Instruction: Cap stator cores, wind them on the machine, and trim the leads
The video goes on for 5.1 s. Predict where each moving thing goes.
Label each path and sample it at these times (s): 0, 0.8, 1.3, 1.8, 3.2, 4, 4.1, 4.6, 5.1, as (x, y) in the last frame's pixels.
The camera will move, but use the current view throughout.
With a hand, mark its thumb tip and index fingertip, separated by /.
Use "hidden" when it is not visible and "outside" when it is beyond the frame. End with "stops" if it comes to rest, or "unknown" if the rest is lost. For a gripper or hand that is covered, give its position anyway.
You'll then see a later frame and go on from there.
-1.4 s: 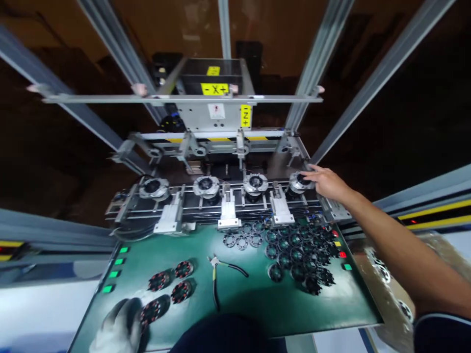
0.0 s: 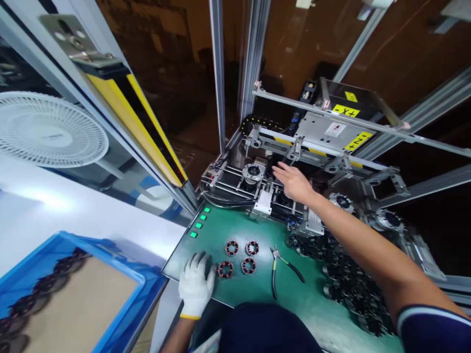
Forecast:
copper-wound stator: (225, 269) (225, 269) (225, 269) (225, 269) (225, 269) (225, 269) (225, 269) (214, 284) (212, 297)
left hand: (212, 264)/(209, 257) (215, 260)/(209, 254) (214, 260)/(207, 253) (216, 260)/(208, 253) (215, 265)/(213, 253) (225, 285)/(225, 262) (228, 284)/(230, 263) (215, 286)/(209, 275) (216, 294)/(219, 282)
right hand: (286, 184)/(272, 175) (404, 236)/(386, 216) (400, 227)/(381, 213) (432, 332)/(436, 315) unknown

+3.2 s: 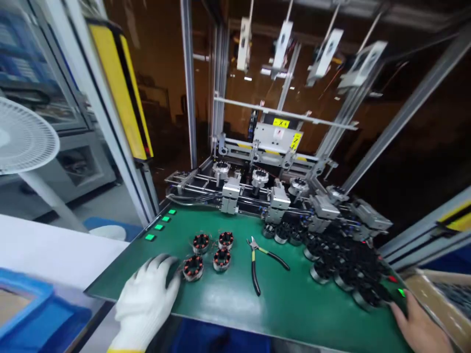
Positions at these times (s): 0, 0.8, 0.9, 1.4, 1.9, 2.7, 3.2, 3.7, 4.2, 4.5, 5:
copper-wound stator: (193, 268) (193, 268) (193, 268) (172, 282) (166, 293) (159, 306) stops
copper-wound stator: (201, 243) (201, 243) (201, 243) (201, 243) (201, 243) (201, 243) (198, 248) (197, 251) (199, 268) (190, 287) (189, 295)
copper-wound stator: (222, 259) (222, 259) (222, 259) (222, 259) (222, 259) (223, 260) (232, 259) (232, 259) (232, 259) (232, 259) (251, 263)
left hand: (176, 271)/(175, 261) (188, 292)/(190, 255) (193, 290)/(197, 256) (172, 291)/(166, 278) (173, 304)/(179, 285) (187, 254)/(192, 240) (196, 269)/(189, 261) (187, 283)/(183, 283) (199, 269)/(197, 262) (195, 282)/(197, 268) (213, 254)/(228, 242)

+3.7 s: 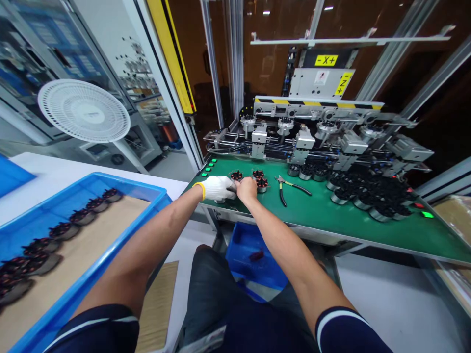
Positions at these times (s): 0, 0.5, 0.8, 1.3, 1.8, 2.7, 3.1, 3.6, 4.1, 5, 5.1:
copper-wound stator: (236, 178) (240, 185) (237, 192) stops
copper-wound stator: (258, 176) (258, 176) (258, 176) (258, 175) (258, 178) (257, 179) (256, 182) (259, 187) (250, 187) stops
copper-wound stator: (262, 184) (262, 184) (262, 184) (277, 187) (282, 184) (282, 184) (282, 184) (282, 184) (282, 184) (282, 190) (279, 188)
left hand: (233, 195)/(230, 197) (239, 190)/(237, 187) (238, 195)/(237, 190) (248, 182)/(258, 177) (258, 185)/(252, 181) (252, 185)/(251, 178) (244, 186)/(252, 182) (256, 193)/(257, 185) (256, 194)/(252, 186) (281, 195)/(282, 189) (280, 195)/(280, 190)
right hand: (233, 182)/(238, 183) (239, 196)/(242, 196) (259, 202)/(259, 198) (273, 193)/(273, 192) (255, 181)/(256, 184) (255, 173)/(255, 177) (255, 178)/(254, 182) (256, 192)/(257, 195) (279, 214)/(279, 210) (280, 197)/(281, 201) (286, 203)/(288, 207)

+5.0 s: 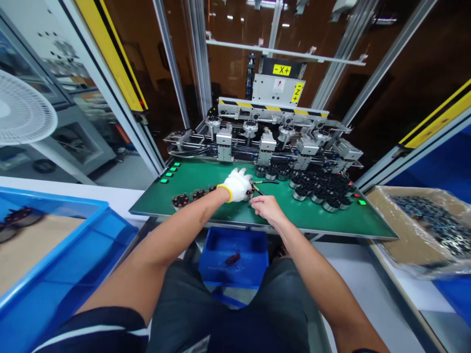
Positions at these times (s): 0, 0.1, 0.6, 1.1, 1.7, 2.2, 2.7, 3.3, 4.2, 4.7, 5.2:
copper-wound stator: (249, 192) (246, 190) (257, 236) (220, 261) (214, 271) (150, 245) (144, 240) (151, 235) (146, 250) (147, 251) hidden
cutting pliers with green-black handles: (261, 185) (261, 185) (261, 185) (261, 185) (261, 185) (261, 185) (256, 188) (260, 230) (217, 279) (229, 268) (203, 240)
left hand: (249, 197)/(249, 191) (247, 198)/(247, 192) (250, 241)/(251, 235) (229, 286)/(209, 219) (217, 287)/(203, 238) (176, 257)/(122, 214) (169, 250)/(113, 210) (171, 246)/(125, 208) (168, 259)/(119, 220) (167, 262)/(130, 219) unknown
right hand: (248, 199)/(249, 203) (253, 205)/(255, 209) (265, 242)/(239, 226) (259, 241)/(243, 236) (232, 275)/(221, 280) (252, 199)/(255, 186) (256, 195)/(259, 184) (269, 233)/(252, 225) (226, 324)/(213, 271) (230, 297)/(223, 260) (211, 267)/(189, 225)

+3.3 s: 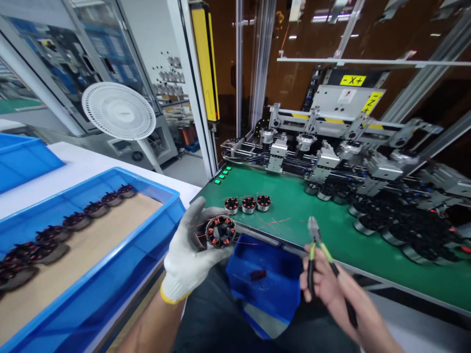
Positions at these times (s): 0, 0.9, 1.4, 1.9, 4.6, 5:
copper-wound stator: (220, 232) (217, 245) (215, 245) hidden (70, 237) hidden
cutting pliers with green-black handles: (319, 257) (275, 303) (284, 294) (275, 262) hidden (304, 214)
left hand: (231, 248)/(204, 202) (227, 260)/(201, 212) (226, 263)/(204, 212) unknown
right hand: (333, 265)/(305, 247) outside/(266, 288) (286, 330)/(273, 279) (281, 289)/(257, 233) unknown

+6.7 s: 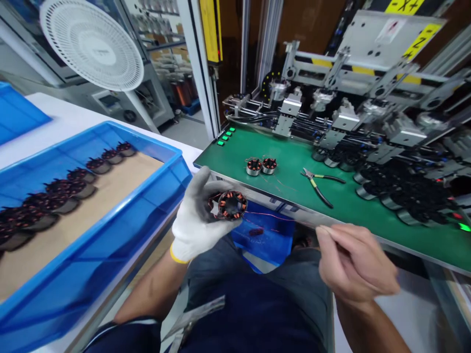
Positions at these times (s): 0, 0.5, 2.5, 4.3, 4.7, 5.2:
copper-wound stator: (232, 205) (223, 197) (243, 221) (96, 177) hidden hidden
cutting pliers with green-black handles: (316, 181) (315, 177) (262, 254) (314, 180) (315, 180) (323, 180)
left hand: (241, 220)/(214, 169) (240, 210)/(200, 162) (244, 241)/(248, 186) (119, 178)/(105, 173) (118, 150)/(85, 130) (253, 179)/(252, 147)
right hand: (314, 231)/(315, 228) (314, 186)/(319, 177) (276, 285)/(247, 242) (313, 191)/(320, 187) (314, 188)/(317, 184) (330, 187)/(348, 174)

